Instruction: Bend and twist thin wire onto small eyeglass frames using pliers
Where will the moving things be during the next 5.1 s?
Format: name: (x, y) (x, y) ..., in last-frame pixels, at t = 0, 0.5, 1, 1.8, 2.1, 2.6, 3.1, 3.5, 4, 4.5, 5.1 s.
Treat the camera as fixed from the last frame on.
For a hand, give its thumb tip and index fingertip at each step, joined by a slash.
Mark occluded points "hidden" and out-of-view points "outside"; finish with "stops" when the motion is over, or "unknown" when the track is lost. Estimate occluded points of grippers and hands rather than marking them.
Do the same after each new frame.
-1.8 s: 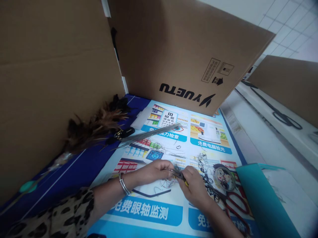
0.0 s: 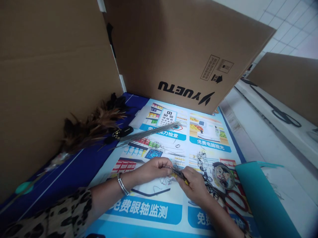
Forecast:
small wire eyeglass frame: (170, 175) (169, 176) (169, 177) (169, 173) (169, 173) (169, 172) stops
left hand: (172, 172)/(172, 173) (173, 173)/(172, 175) (173, 173)/(173, 174) (171, 170)/(171, 171) (170, 170)/(170, 172) (169, 170)/(169, 171) (170, 166)/(169, 168) (168, 166)/(168, 168) (169, 167)/(170, 170) stops

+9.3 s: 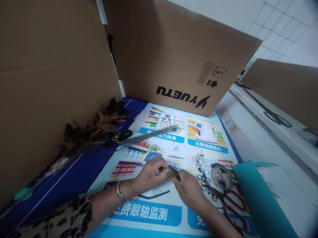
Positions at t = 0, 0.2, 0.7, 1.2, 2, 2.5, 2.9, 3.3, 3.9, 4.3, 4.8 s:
yellow and black pliers: (177, 175) (177, 175) (183, 173) (180, 176) (179, 177) (181, 175) (182, 174) (182, 174) (181, 176) (179, 176) (181, 184)
small wire eyeglass frame: (166, 171) (167, 171) (169, 172) (169, 172) (168, 174) (169, 174) (170, 173) (170, 173) (171, 174) (167, 173) (160, 157)
left hand: (167, 169)/(167, 172) (167, 170)/(167, 172) (169, 168)/(167, 169) (169, 169)/(168, 170) (171, 172)/(169, 173) (170, 171)/(168, 173) (171, 170)/(170, 172) (171, 171)/(169, 172) (172, 173)/(169, 175) (169, 168)/(168, 170) (160, 152)/(160, 154)
right hand: (176, 178)/(177, 181) (176, 179)/(179, 181) (180, 177)/(183, 181) (178, 180)/(182, 182) (177, 180)/(181, 183) (178, 179)/(181, 182) (179, 177)/(183, 181) (179, 177)/(184, 182) (178, 179)/(182, 182) (176, 179)/(180, 182) (180, 186)/(181, 182)

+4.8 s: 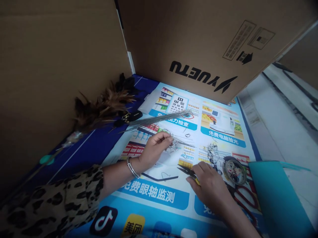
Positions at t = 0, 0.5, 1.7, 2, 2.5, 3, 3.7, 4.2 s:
yellow and black pliers: (192, 174) (180, 178) (178, 178) (178, 178) (179, 183) (170, 177) (190, 187) (205, 185)
small wire eyeglass frame: (172, 144) (170, 143) (172, 151) (173, 154) (166, 154) (168, 160) (171, 166) (180, 174)
left hand: (172, 138)/(172, 141) (170, 136)/(170, 139) (174, 143)/(174, 146) (175, 146)/(174, 150) (167, 147)/(168, 151) (170, 152)/(170, 156) (171, 158)/(171, 161) (180, 169)/(180, 170)
right hand: (190, 177)/(192, 173) (183, 182)/(185, 181) (181, 183)/(184, 182) (181, 184)/(185, 184) (177, 188)/(185, 187) (170, 182)/(181, 186) (188, 193)/(193, 197) (202, 187)/(204, 192)

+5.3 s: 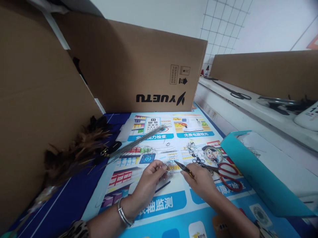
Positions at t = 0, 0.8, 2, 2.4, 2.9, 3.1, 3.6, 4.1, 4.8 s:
left hand: (167, 166)/(165, 169) (165, 165)/(164, 168) (165, 165)/(164, 169) (167, 165)/(166, 161) (167, 166)/(167, 165) stops

